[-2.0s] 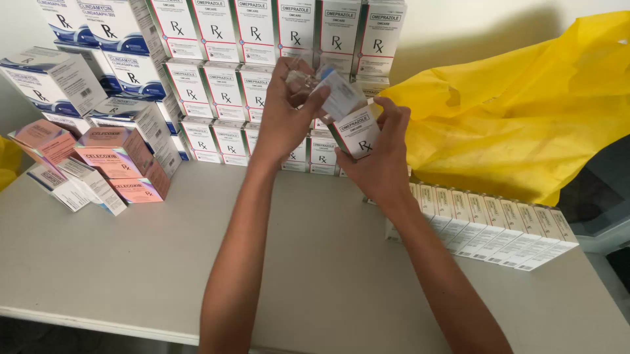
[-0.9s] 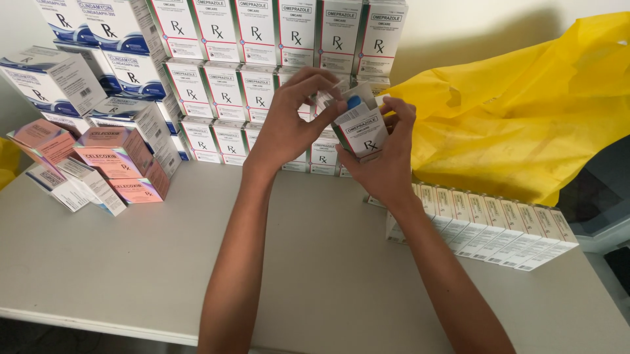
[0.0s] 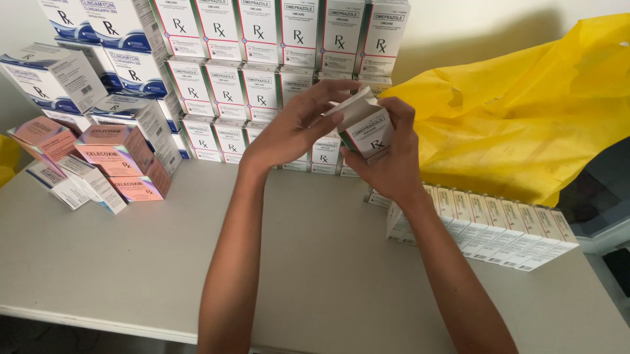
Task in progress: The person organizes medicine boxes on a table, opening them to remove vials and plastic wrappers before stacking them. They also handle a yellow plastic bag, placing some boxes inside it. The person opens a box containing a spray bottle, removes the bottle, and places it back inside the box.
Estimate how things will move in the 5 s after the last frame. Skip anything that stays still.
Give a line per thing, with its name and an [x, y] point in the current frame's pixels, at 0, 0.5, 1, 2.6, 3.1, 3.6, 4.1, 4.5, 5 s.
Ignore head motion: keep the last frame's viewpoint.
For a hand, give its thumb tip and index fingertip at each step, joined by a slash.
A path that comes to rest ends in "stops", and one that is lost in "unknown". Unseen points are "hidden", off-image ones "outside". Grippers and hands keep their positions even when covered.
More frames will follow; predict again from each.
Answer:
white and green omeprazole box: [368, 131] [370, 131] [372, 127] outside outside outside stops
white and green omeprazole box: [378, 198] [378, 198] [378, 198] [378, 198] [378, 198] [378, 198] [374, 183] [363, 181] [363, 182]
left hand: [341, 117]/[356, 84] [354, 119]/[372, 92] [367, 131]/[384, 105] outside outside outside [366, 174]/[372, 155] [364, 162]/[369, 151] [361, 169]/[363, 157]

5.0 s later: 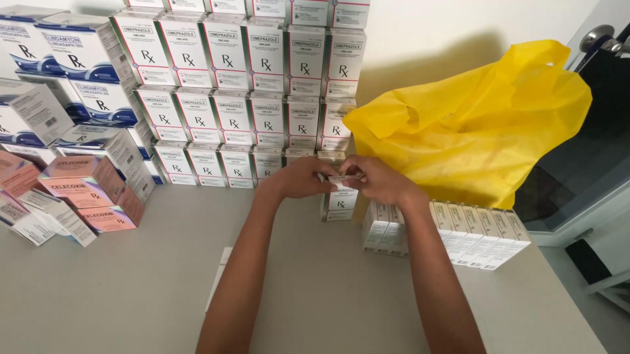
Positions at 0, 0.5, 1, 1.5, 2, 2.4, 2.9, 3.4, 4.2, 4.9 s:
white and green omeprazole box: [219, 275] [219, 275] [219, 275] [255, 223] [256, 228] stops
white and green omeprazole box: [340, 199] [334, 178] [307, 168] [301, 167] [305, 170] [312, 164] [325, 164] [322, 161] [321, 153] [342, 139]
left hand: [334, 190]/[336, 178] [327, 170]/[329, 158] [299, 162]/[301, 142] [294, 160]/[297, 141] [297, 162]/[302, 142] [306, 158]/[302, 140] [313, 158]/[316, 148] [306, 166]/[306, 151] [292, 140]/[299, 128] [296, 129]/[311, 129]
right hand: [344, 184]/[343, 174] [340, 179]/[340, 157] [269, 269]/[252, 255] [277, 238]/[275, 200] [346, 195]/[356, 183] [334, 177]/[346, 156] [316, 182]/[320, 153] [319, 174]/[328, 155] [322, 168]/[329, 145] [353, 153]/[360, 126]

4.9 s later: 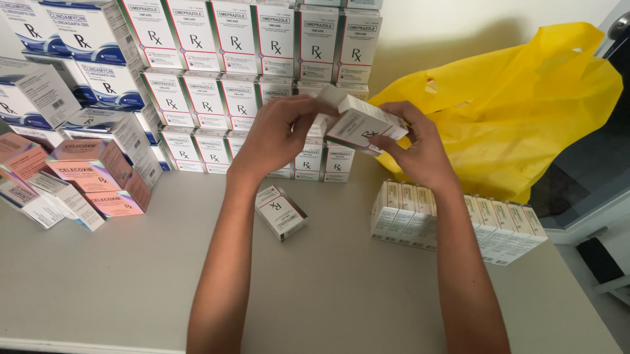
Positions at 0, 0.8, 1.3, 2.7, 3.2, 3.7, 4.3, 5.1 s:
white and green omeprazole box: [364, 125] [350, 149] [308, 191] [320, 206] stops
clear tray with vial and ampoule: hidden [310, 117] [302, 112] [362, 93] [363, 88] [365, 87] [362, 88] [348, 90]
left hand: [315, 114]/[331, 114] [305, 94]/[305, 102] [277, 75]/[284, 86] [342, 106]/[331, 58] [354, 113]/[352, 87] [357, 115]/[350, 96] [355, 117]/[351, 92] [342, 116]/[341, 92]
right hand: [371, 142]/[379, 114] [359, 153]/[362, 140] [322, 199]/[330, 189] [368, 116]/[364, 108] [370, 113]/[370, 109] [370, 112]/[369, 111] [370, 113]/[372, 110] [355, 127]/[356, 119]

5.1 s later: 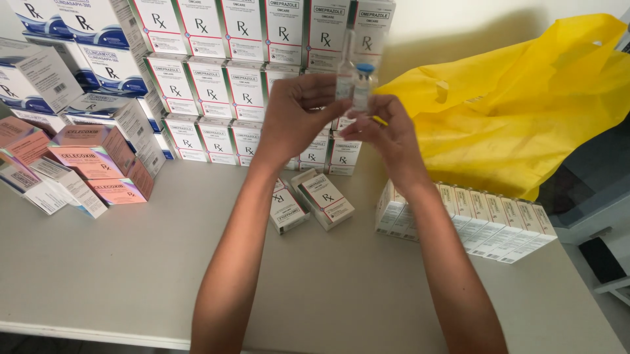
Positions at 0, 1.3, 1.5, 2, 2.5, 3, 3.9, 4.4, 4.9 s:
white and green omeprazole box: [324, 200] [331, 216] [337, 202] [335, 134] [353, 87] [347, 68] [362, 81] [317, 86] [324, 203]
clear tray with vial and ampoule: [355, 79] [280, 172] [279, 187] [269, 192] [276, 194] stops
folded white paper leaflet: hidden hidden hidden hidden hidden hidden [413, 96] [434, 87] [413, 82]
left hand: [347, 106]/[348, 82] [272, 186]/[278, 162] [270, 193]/[268, 177] [261, 190]/[255, 175] [316, 113]/[320, 84] [314, 67]/[309, 28] [329, 83]/[331, 64] [279, 71]/[277, 71] [305, 186]/[306, 171]
right hand: [361, 119]/[363, 110] [324, 206]/[325, 186] [335, 194]/[335, 179] [337, 152]/[360, 141] [359, 117]/[396, 121] [362, 115]/[382, 108] [374, 110]/[371, 113] [425, 93]/[430, 89] [423, 90]/[416, 73]

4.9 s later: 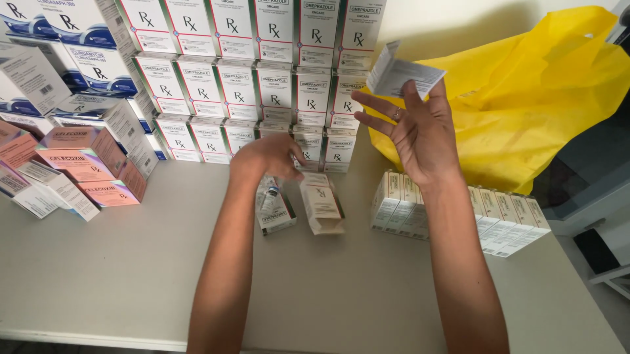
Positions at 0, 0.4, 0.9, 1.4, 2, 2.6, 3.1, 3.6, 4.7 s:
clear tray with vial and ampoule: [268, 193] [266, 190] [275, 172] [305, 118] [304, 103] [310, 94] [314, 92] [313, 92] [277, 77]
folded white paper leaflet: [406, 77] [405, 85] [377, 97] [350, 138] [333, 118] [340, 108] [343, 107] [345, 111] [311, 96]
left hand: [300, 183]/[301, 168] [267, 171]/[269, 159] [269, 154]/[276, 156] [286, 88]/[292, 91] [303, 79]/[310, 72] [309, 75]/[318, 67] [308, 73]/[317, 63] [323, 84]/[327, 66] [306, 96]/[293, 40]
right hand: [415, 84]/[408, 67] [410, 85]/[392, 69] [376, 113]/[383, 98] [356, 152]/[357, 139] [340, 141]/[367, 131] [343, 127]/[365, 109] [347, 127]/[372, 109] [343, 129]/[369, 111] [344, 214]/[304, 209]

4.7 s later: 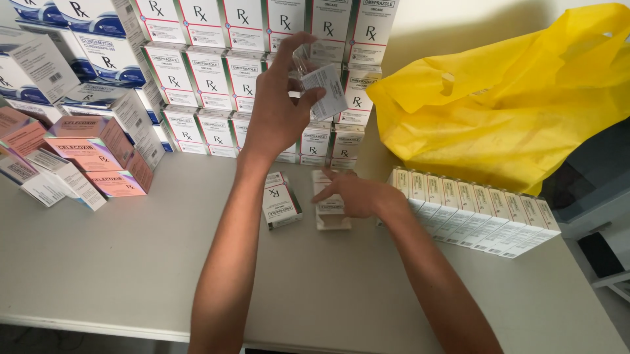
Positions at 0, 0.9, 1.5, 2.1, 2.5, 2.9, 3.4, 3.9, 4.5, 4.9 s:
white and green omeprazole box: [331, 201] [342, 150] [356, 155] [365, 140] [365, 141] [370, 141] [376, 136] [376, 135] [373, 136] [376, 106]
clear tray with vial and ampoule: [311, 71] [349, 69] [348, 78] [333, 69] [347, 75] [364, 85] hidden hidden hidden hidden
folded white paper leaflet: [326, 92] [384, 87] [375, 105] [353, 93] [358, 97] [368, 106] [379, 104] hidden hidden hidden
left hand: [321, 92]/[311, 35] [374, 91]/[345, 22] [369, 104]/[349, 40] [346, 96]/[331, 38] [350, 96]/[348, 43] [364, 94]/[370, 57] [362, 110]/[376, 93] [364, 119]/[374, 104] [352, 102]/[368, 92] [354, 94]/[365, 70]
right hand: [352, 213]/[312, 206] [312, 173]/[333, 105] [326, 154]/[345, 101] [334, 147]/[384, 97] [333, 146]/[389, 96] [337, 143]/[395, 93] [341, 138]/[400, 91] [338, 139]/[397, 91] [338, 139]/[391, 107] [346, 121]/[399, 80]

